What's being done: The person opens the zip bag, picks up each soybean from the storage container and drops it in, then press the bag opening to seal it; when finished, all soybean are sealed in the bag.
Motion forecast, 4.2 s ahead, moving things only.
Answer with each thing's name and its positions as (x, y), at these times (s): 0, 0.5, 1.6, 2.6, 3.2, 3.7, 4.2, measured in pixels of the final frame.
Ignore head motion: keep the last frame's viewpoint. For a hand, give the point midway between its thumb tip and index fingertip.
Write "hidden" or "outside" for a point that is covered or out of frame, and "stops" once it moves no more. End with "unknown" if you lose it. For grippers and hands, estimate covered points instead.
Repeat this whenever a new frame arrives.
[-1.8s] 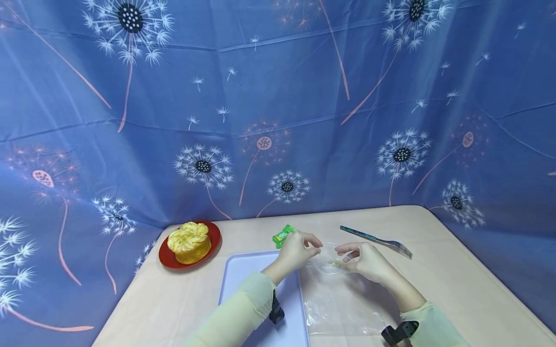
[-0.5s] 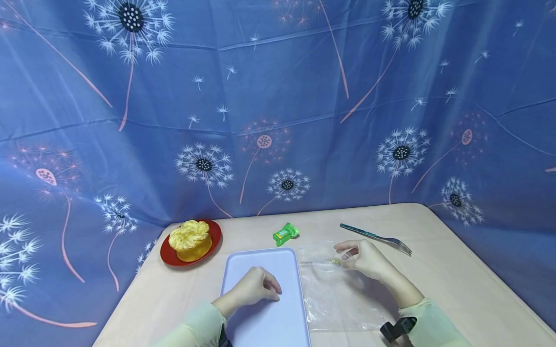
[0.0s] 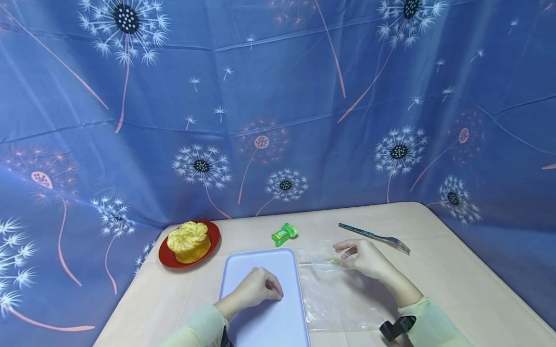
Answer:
soybean: (281, 299) (302, 251) hidden hidden hidden hidden hidden
soybean: hidden hidden hidden (250, 292) (265, 268) (313, 243) (317, 245)
left hand: (287, 299) (308, 253) (288, 247) (254, 293) (270, 271) (319, 246) (323, 247)

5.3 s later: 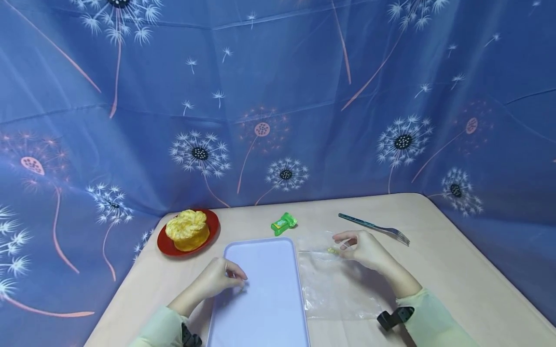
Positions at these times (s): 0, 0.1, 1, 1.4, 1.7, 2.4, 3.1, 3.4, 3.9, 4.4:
soybean: (243, 292) (243, 292) (261, 264) (303, 241) (321, 235) hidden hidden hidden hidden hidden
soybean: (228, 298) (228, 298) (228, 298) (228, 298) (228, 298) (228, 298) (228, 298) (228, 298) (231, 295) (261, 252)
left hand: (250, 284) (248, 290) (265, 267) (307, 244) (326, 238) (301, 235) (236, 285) (232, 299) (234, 299) (266, 256)

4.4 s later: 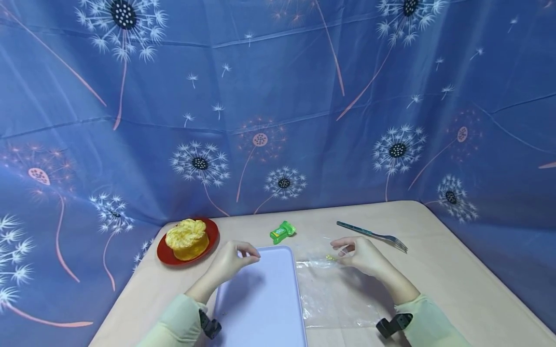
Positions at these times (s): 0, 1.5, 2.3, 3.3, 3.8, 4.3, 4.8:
soybean: (222, 313) (222, 313) (222, 315) (310, 245) hidden hidden hidden
left hand: (264, 262) (264, 265) (226, 318) (316, 248) (315, 239) (309, 247) (310, 245)
right hand: (340, 255) (340, 256) (340, 255) (339, 254) (340, 253) (341, 252) (347, 242)

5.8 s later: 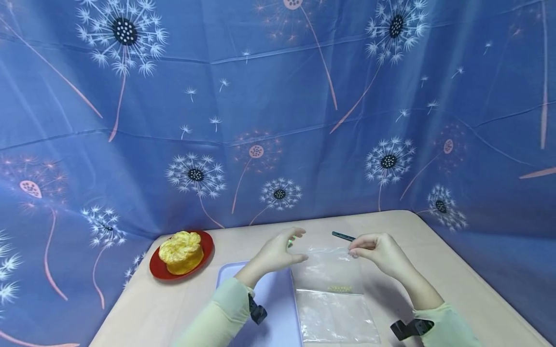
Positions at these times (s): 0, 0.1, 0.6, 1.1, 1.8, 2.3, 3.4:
left hand: (315, 248) (330, 247) (349, 257) (347, 259) (314, 260) (305, 264) (301, 258)

